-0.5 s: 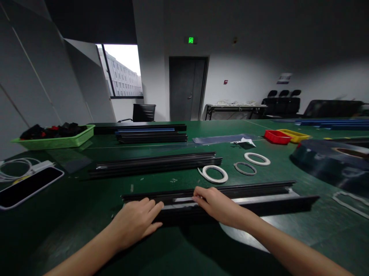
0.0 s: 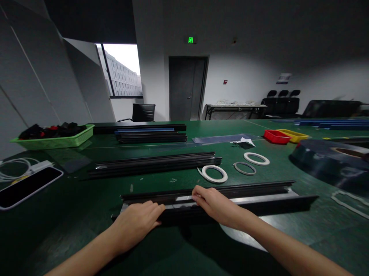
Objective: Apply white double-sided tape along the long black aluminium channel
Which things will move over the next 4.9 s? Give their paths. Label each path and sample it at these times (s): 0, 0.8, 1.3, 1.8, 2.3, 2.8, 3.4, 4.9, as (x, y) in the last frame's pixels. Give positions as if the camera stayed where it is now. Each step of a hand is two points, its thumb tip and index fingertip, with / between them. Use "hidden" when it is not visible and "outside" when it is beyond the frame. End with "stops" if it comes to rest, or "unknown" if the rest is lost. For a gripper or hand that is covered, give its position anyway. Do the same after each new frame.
long black aluminium channel: (217, 205) (212, 204) (211, 205) (211, 205) (210, 205) (210, 205) (210, 205) (202, 206)
left hand: (158, 219)/(164, 211) (152, 220)/(156, 210) (153, 220)/(154, 210) (153, 220)/(154, 212) (153, 220)/(153, 213) (153, 220)/(155, 211) (157, 218)/(160, 213) (150, 219)/(151, 209)

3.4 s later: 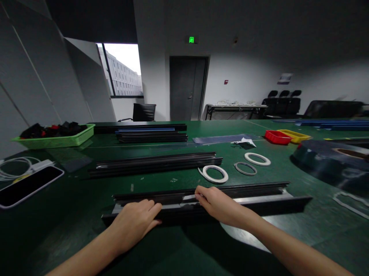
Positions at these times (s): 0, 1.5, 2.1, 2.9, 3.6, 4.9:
long black aluminium channel: (211, 205) (203, 206) (203, 206) (202, 206) (192, 205) (184, 207)
left hand: (157, 218)/(160, 213) (150, 219)/(152, 209) (154, 220)/(159, 210) (155, 219)/(155, 215) (158, 218)/(159, 213) (151, 219)/(151, 210)

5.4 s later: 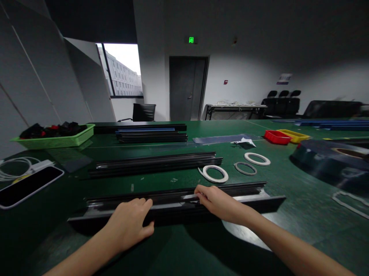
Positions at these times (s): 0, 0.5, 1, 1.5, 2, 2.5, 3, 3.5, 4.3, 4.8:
long black aluminium channel: (184, 206) (184, 206) (184, 207) (184, 207) (185, 207) (184, 207) (184, 206) (174, 207) (163, 208) (163, 208)
left hand: (152, 218)/(152, 209) (152, 218)/(152, 210) (152, 218)/(151, 209) (152, 219)/(152, 210) (152, 219)/(158, 202) (158, 217)/(166, 206) (157, 217)/(165, 207) (153, 218)/(153, 204) (155, 216)/(148, 212) (157, 217)/(148, 213)

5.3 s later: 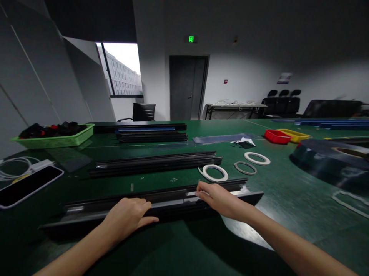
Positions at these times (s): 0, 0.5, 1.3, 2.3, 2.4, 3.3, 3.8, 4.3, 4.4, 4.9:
long black aluminium channel: (163, 208) (163, 208) (164, 208) (163, 208) (163, 208) (156, 208) (152, 208) stops

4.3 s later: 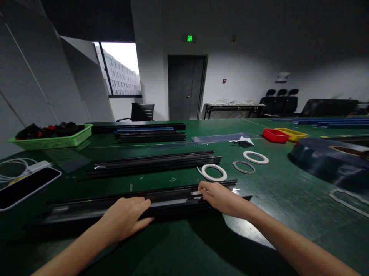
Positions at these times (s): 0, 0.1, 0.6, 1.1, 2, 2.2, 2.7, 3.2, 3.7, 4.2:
long black aluminium channel: (150, 208) (150, 208) (149, 208) (149, 207) (142, 208) (142, 208) (136, 209) (135, 209) (129, 210) (129, 210)
left hand: (151, 216)/(148, 211) (151, 216)/(148, 211) (150, 216)/(148, 211) (150, 215)/(144, 212) (151, 215)/(149, 211) (150, 216)/(147, 211) (143, 218)/(146, 210) (152, 215)/(150, 211) (145, 216)/(145, 211) (151, 214)/(151, 211)

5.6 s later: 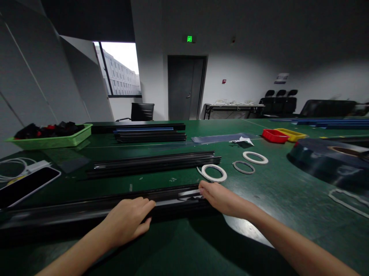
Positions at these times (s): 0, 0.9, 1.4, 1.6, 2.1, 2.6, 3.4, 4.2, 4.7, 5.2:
white tape backing strip: (190, 192) (191, 192) (192, 192) (193, 192) (194, 192) (198, 193) (200, 193) (201, 192) stops

